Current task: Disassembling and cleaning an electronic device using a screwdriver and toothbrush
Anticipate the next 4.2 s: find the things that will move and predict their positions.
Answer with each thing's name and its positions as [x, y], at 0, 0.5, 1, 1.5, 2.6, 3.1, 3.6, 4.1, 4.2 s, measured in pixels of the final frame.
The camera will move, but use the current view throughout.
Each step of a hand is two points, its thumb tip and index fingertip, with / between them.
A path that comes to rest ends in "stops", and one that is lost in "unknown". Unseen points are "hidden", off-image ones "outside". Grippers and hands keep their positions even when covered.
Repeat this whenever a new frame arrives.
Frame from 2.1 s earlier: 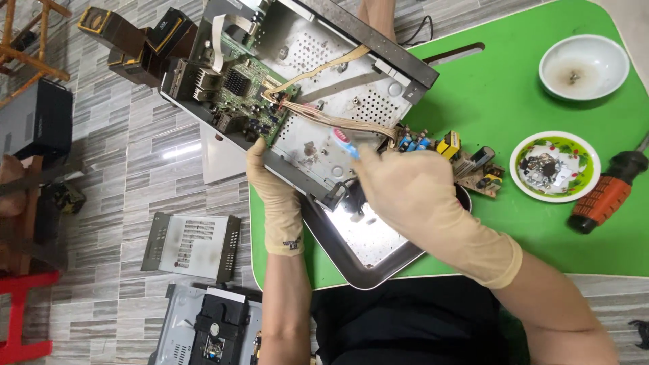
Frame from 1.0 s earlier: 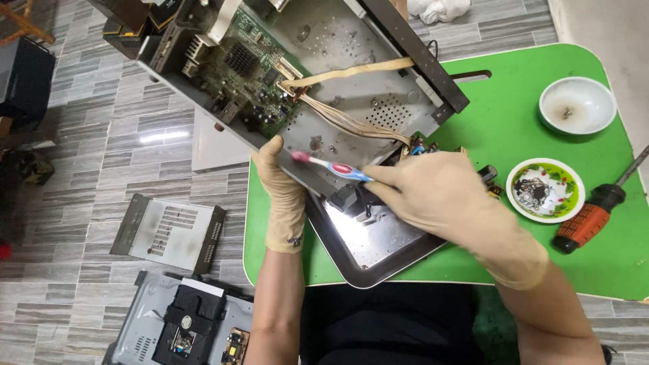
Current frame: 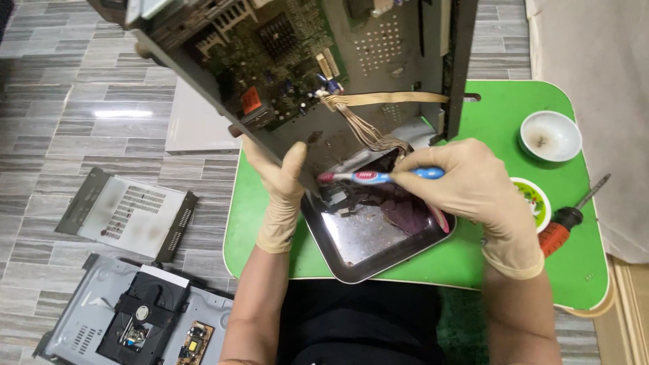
open metal device chassis: [314, 71] [301, 73] [302, 76] [306, 79] [180, 85] [128, 131] [177, 106] [239, 74] [237, 75]
blue and pink toothbrush: [377, 176] [449, 147] [449, 160] [512, 170] [486, 167] [408, 118] [404, 53] [451, 9] [447, 14]
brown power supply circuit board: [450, 176] [450, 176] [450, 176] [450, 176] [376, 140] [313, 130] [307, 72] [349, 30] [346, 30]
left hand: [302, 146]/[263, 110] [296, 146]/[244, 119] [302, 147]/[253, 119] [297, 133]/[243, 94] [198, 127]/[159, 129] [143, 172]/[108, 166] [169, 135]/[170, 134] [222, 90]/[226, 90] [223, 93]/[227, 86]
right hand: [403, 177]/[401, 180] [471, 141]/[471, 143] [478, 148]/[472, 160] [472, 173]/[472, 156] [377, 171]/[399, 128] [323, 161]/[332, 115] [308, 95]/[343, 68] [358, 50]/[380, 22] [357, 54]/[378, 29]

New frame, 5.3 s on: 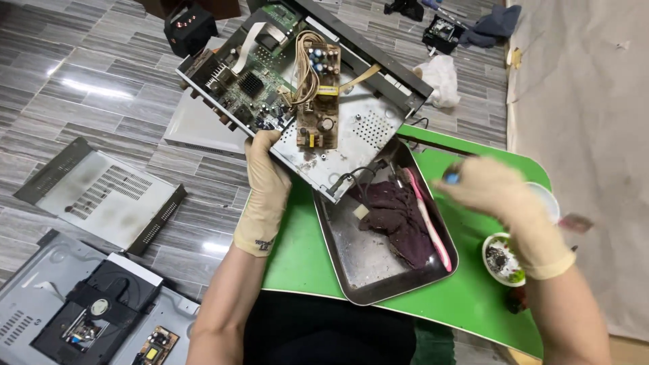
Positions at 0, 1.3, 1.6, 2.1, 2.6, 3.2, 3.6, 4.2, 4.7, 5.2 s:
open metal device chassis: [299, 99] [274, 151] [269, 145] [259, 127] [226, 139] [263, 182] [267, 190] [270, 183] stops
blue and pink toothbrush: [507, 200] [328, 122] [309, 108] [328, 73] [350, 90] [412, 163] [403, 166] [410, 168] [488, 152] [503, 191]
brown power supply circuit board: [318, 96] [301, 154] [296, 149] [312, 120] [347, 129] [402, 197] [395, 198] [407, 201] stops
left hand: [274, 130]/[266, 131] [276, 185]/[266, 178] [260, 175]/[248, 176] [252, 162]/[248, 155] [228, 184]/[205, 180] [270, 218]/[249, 222] [285, 238]/[276, 261] [348, 204]/[334, 181] [382, 185]/[381, 169] [388, 188]/[390, 166]
right hand: [425, 174]/[448, 183] [311, 130]/[316, 127] [291, 111]/[312, 117] [311, 81]/[324, 67] [335, 94]/[341, 91] [393, 171]/[390, 166] [388, 173]/[384, 167] [393, 177]/[398, 180] [462, 143]/[452, 149] [518, 168]/[518, 180]

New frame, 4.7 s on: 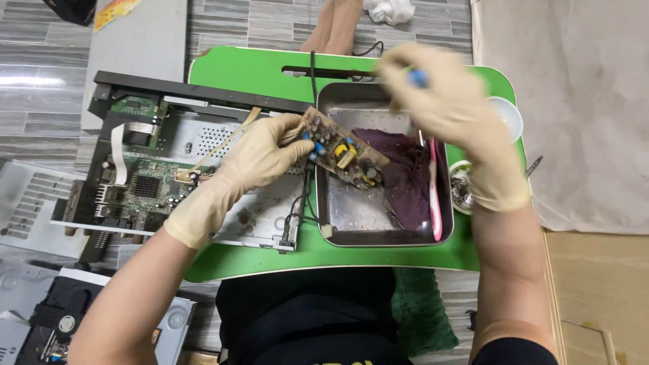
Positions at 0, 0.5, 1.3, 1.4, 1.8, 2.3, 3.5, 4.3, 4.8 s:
blue and pink toothbrush: [419, 78] [448, 120] [426, 106] [410, 117] [460, 125] [486, 121] [382, 196] [370, 212] [358, 213]
brown power supply circuit board: [342, 150] [343, 151] [343, 154] [343, 154] [341, 152] [338, 150] [319, 135] [329, 142] [328, 145]
left hand: [312, 141]/[312, 121] [318, 144]/[320, 115] [318, 146]/[323, 116] [318, 147]/[325, 120] [308, 145]/[315, 129] [297, 145]/[304, 127] [285, 137]/[286, 138] [295, 144]/[292, 140] [302, 149]/[293, 146]
right hand: [384, 73]/[378, 82] [462, 90]/[463, 104] [430, 70]/[435, 88] [422, 74]/[427, 95] [485, 77]/[481, 103] [532, 79]/[511, 111] [386, 230]/[386, 215] [387, 238]/[374, 231] [381, 239]/[369, 231]

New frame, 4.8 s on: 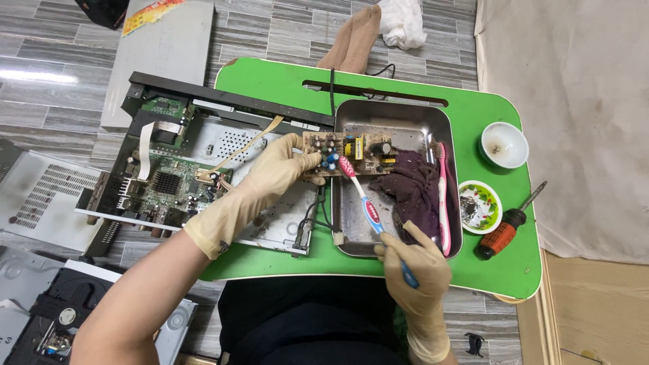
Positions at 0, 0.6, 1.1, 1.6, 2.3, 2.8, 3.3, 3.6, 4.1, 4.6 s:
blue and pink toothbrush: [376, 219] [398, 222] [363, 210] [389, 215] [405, 102] [384, 85] [413, 80] [418, 84] [411, 106] [453, 112]
brown power supply circuit board: [349, 153] [347, 155] [350, 155] [349, 159] [360, 162] [359, 161] [361, 163] [363, 163] [360, 159] [358, 153]
left hand: [324, 155]/[315, 152] [324, 156]/[309, 159] [328, 156]/[311, 160] [323, 175]/[314, 141] [310, 170]/[335, 124] [315, 167]/[336, 130] [318, 167]/[338, 131] [318, 167]/[342, 134] [328, 156]/[343, 133] [350, 164]/[326, 138]
right hand: [397, 245]/[386, 237] [421, 250]/[405, 243] [363, 235]/[360, 226] [407, 238]/[401, 231] [427, 50]/[426, 63] [406, 35]/[406, 51] [441, 33]/[439, 46] [449, 39]/[444, 54] [443, 64]/[439, 75] [482, 74]/[478, 85]

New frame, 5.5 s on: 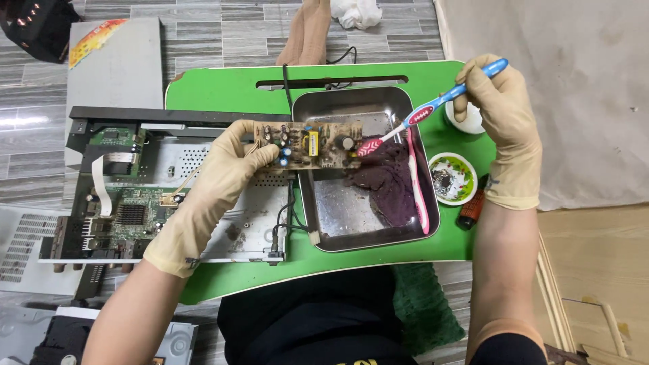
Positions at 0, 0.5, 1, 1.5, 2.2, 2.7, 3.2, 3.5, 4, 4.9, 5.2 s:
blue and pink toothbrush: [431, 107] [429, 123] [430, 117] [426, 116] [421, 118] [424, 108] [407, 115] [428, 121] [394, 117] [364, 207] [367, 215]
brown power supply circuit board: [308, 145] [306, 151] [309, 153] [309, 152] [308, 154] [316, 160] [319, 163] [317, 162] [316, 156] stops
left hand: [278, 151]/[272, 134] [277, 151]/[271, 143] [278, 154]/[268, 147] [277, 154]/[274, 139] [279, 156]/[267, 146] [284, 160]/[280, 143] [288, 155]/[283, 137] stops
right hand: [469, 69]/[461, 80] [464, 86]/[455, 99] [469, 86]/[461, 98] [463, 86]/[454, 97] [461, 90]/[452, 103] [463, 77]/[458, 90] [444, 88]/[436, 96] [462, 90]/[456, 104] [427, 82]/[426, 94] [378, 231]/[376, 224] [379, 236]/[375, 231]

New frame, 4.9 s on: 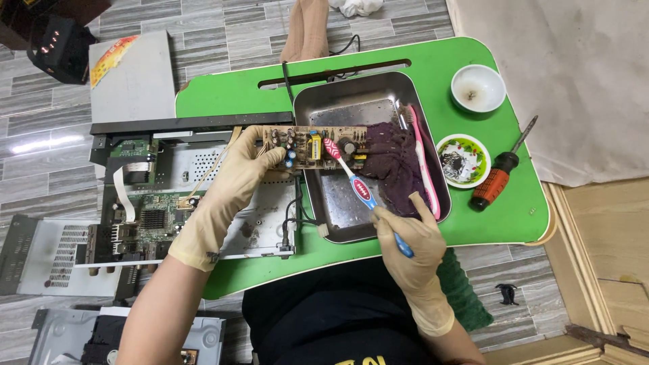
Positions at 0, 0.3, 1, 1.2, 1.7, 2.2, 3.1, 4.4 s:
blue and pink toothbrush: [366, 197] [369, 205] [377, 209] [375, 205] [408, 207] [491, 148] [407, 45] [397, 48]
brown power supply circuit board: [315, 148] [315, 151] [314, 148] [314, 149] [312, 149] [313, 151] [316, 153] [309, 159]
left hand: [287, 148]/[282, 137] [285, 143]/[280, 134] [282, 148]/[279, 135] [284, 148]/[280, 135] [281, 148]/[277, 135] [278, 148]/[280, 133] [279, 152]/[282, 133] [277, 158]/[279, 128]
right hand: [383, 220]/[379, 213] [383, 225]/[378, 220] [396, 226]/[389, 229] [393, 221]/[387, 227] [425, 223]/[423, 225] [512, 126]/[503, 126] [419, 3]/[419, 20] outside/[410, 14]

